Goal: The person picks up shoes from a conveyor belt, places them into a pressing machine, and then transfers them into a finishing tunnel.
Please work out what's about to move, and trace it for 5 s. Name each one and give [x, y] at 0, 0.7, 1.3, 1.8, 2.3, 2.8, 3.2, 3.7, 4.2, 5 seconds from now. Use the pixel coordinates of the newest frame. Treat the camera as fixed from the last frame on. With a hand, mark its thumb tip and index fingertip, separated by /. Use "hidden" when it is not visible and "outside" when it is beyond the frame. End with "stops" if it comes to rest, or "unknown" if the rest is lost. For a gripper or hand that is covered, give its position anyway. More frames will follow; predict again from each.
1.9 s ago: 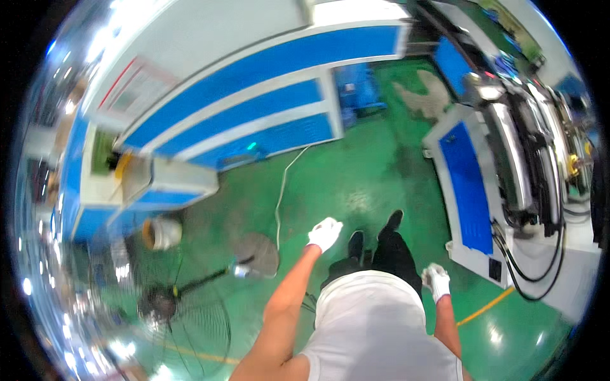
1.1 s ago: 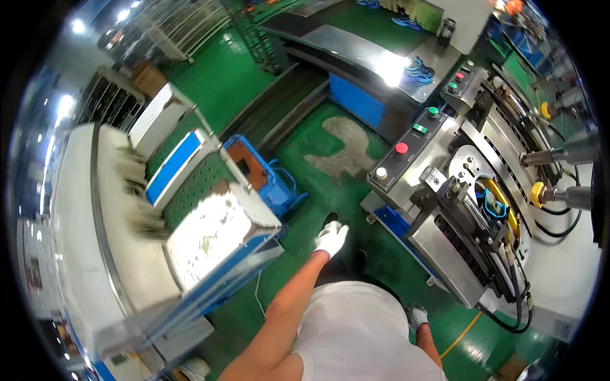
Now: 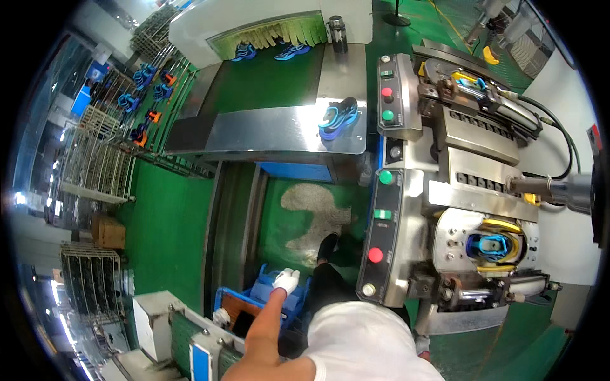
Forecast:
black and blue sneaker: [469, 84] [469, 84] [469, 84] [469, 84] [469, 84] [469, 84] [469, 84] [469, 84] [469, 84] [482, 81]
black and blue sneaker: [293, 51] [293, 51] [293, 51] [293, 51] [293, 51] [293, 51] [293, 51] [285, 80] [351, 82] [440, 149]
left hand: [298, 270]/[293, 272] [299, 229]/[297, 231] [299, 191]/[297, 192] [286, 169]/[284, 170] [281, 121]/[280, 124] [297, 52]/[290, 52] [305, 52]/[298, 52] [285, 71]/[289, 68] [381, 56]/[396, 43] [482, 75]/[478, 61]
right hand: [419, 331]/[418, 330] [379, 339]/[375, 339] [338, 292]/[337, 293] [321, 269]/[319, 270] [344, 223]/[344, 223] [250, 258]/[248, 266] [279, 239]/[279, 247] [295, 114]/[314, 122] [350, 86]/[365, 91] [426, 158]/[440, 170]

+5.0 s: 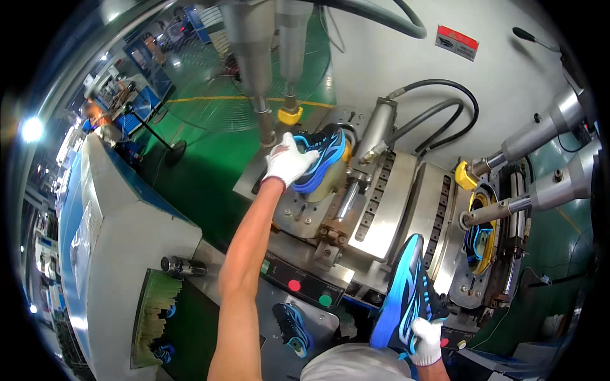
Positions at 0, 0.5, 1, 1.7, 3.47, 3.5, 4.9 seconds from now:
black and blue sneaker: [319, 155] [246, 313] [278, 343] [287, 333] hidden hidden hidden
black and blue sneaker: [479, 233] [479, 233] [479, 233] [479, 233] [479, 233] [479, 233] [242, 375]
black and blue sneaker: [408, 297] [337, 164] [358, 150] [323, 149] stops
black and blue sneaker: [164, 353] [164, 353] [164, 353] [164, 353] [429, 357] [433, 357] [477, 228]
left hand: [317, 157]/[292, 142] [249, 325]/[229, 316] [289, 353]/[271, 352] [287, 348]/[278, 339] [456, 314]/[461, 289] [466, 300]/[468, 275] [249, 367]/[239, 365]
right hand: [416, 321]/[420, 297] [347, 151]/[348, 149] [337, 146]/[341, 147] [341, 301]/[333, 273] outside/[439, 365] outside/[444, 365] [481, 215]/[487, 217]

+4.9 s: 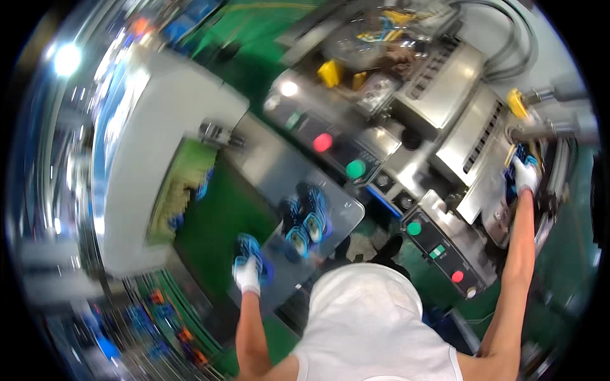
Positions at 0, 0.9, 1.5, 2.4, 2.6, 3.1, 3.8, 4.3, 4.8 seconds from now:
black and blue sneaker: [251, 259] [283, 235] stops
black and blue sneaker: [519, 170] [544, 167] stops
black and blue sneaker: [203, 184] [206, 191] [232, 201] [361, 226] [400, 218] [420, 207] [409, 216] [414, 215] [419, 222]
left hand: [261, 252]/[252, 250] [210, 199]/[199, 196] [233, 212]/[224, 208] [280, 184]/[269, 162] [321, 195]/[314, 175] [322, 229]/[311, 212] stops
right hand: [525, 161]/[530, 168] [422, 258]/[441, 232] [367, 266]/[386, 249] [369, 256]/[371, 219] [408, 257]/[407, 218] [437, 246]/[428, 224] [413, 257]/[414, 252] [418, 261]/[422, 266] [440, 256]/[427, 228]

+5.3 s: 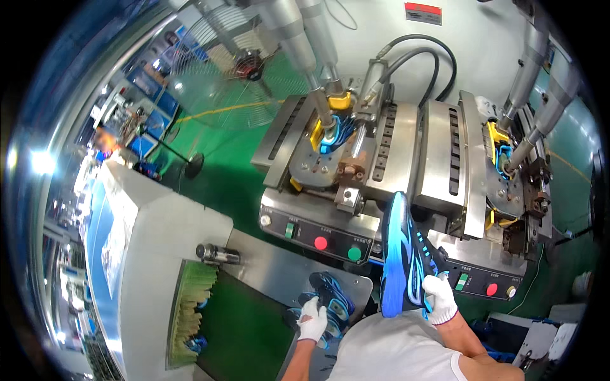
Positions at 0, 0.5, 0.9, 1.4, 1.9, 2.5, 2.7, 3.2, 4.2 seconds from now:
black and blue sneaker: [335, 133] [335, 133] [343, 131] [258, 212] [266, 345] [288, 357] [282, 349] [265, 366] hidden
black and blue sneaker: [408, 255] [421, 249] [432, 252] [337, 156] [351, 142] [324, 156] [330, 136] stops
left hand: [324, 307]/[315, 297] [331, 168]/[322, 150] [344, 136]/[326, 125] [274, 243]/[249, 228] [281, 354]/[266, 359] [318, 349]/[305, 358] [318, 339]/[304, 344] [297, 364]/[298, 366] outside
right hand: [422, 278]/[428, 278] [427, 283]/[425, 260] [435, 275]/[435, 260] [349, 158]/[349, 155] [349, 137]/[351, 135] [320, 164]/[328, 142] [362, 243]/[344, 229] [313, 335]/[313, 314] unknown

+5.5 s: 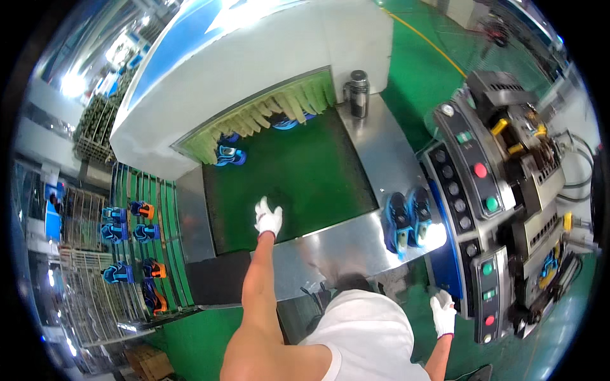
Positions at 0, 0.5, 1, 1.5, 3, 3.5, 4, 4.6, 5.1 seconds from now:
black and blue sneaker: [548, 269] [548, 269] [548, 269] [548, 269] [408, 240] [371, 222] [376, 219] stops
black and blue sneaker: [229, 155] [228, 152] [296, 188] [490, 273] [534, 258] [546, 258] [555, 270] stops
black and blue sneaker: [289, 122] [289, 122] [289, 122] [289, 122] [289, 122] [289, 122] [289, 122] [314, 143] [405, 220]
left hand: [278, 204]/[262, 194] [223, 156]/[215, 151] [300, 196]/[297, 189] [510, 235]/[527, 217] [387, 248]/[382, 230] [377, 244]/[354, 226] [299, 156]/[295, 146] [312, 158]/[301, 148] [390, 230]/[395, 212]
right hand: [433, 299]/[441, 291] [442, 314]/[447, 314] [369, 243]/[378, 220] [480, 286]/[483, 274] [539, 250]/[536, 258] [537, 253]/[547, 251] [475, 277]/[495, 259] [440, 293]/[452, 287] [398, 238]/[407, 202]

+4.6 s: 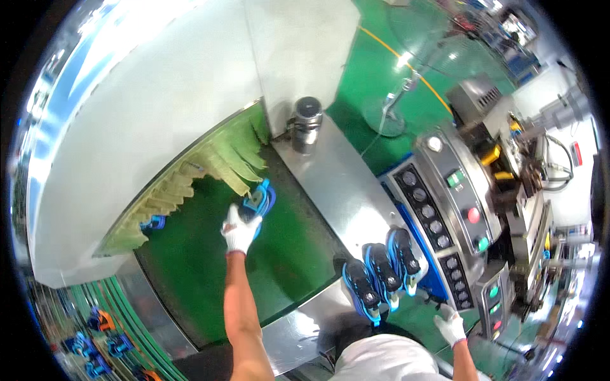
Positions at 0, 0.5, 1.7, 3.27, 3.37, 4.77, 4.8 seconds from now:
black and blue sneaker: [361, 290] [361, 290] [361, 290] [361, 290] [361, 290] [445, 348] [445, 356]
black and blue sneaker: [526, 151] [526, 151] [526, 151] [332, 274] [325, 288] [440, 328] [444, 337]
black and blue sneaker: [257, 203] [404, 312] [516, 264] [491, 153] [486, 144] hidden hidden
left hand: [259, 220]/[241, 209] [395, 323]/[395, 302] [491, 154]/[497, 137] [351, 310]/[324, 305] [347, 294]/[314, 294] [412, 343]/[418, 321] [418, 349]/[426, 328]
right hand: [435, 320]/[443, 308] [402, 322]/[405, 283] [512, 290]/[507, 269] [474, 137]/[474, 136] [497, 138]/[497, 133] [444, 357]/[448, 348] [448, 364]/[450, 356]

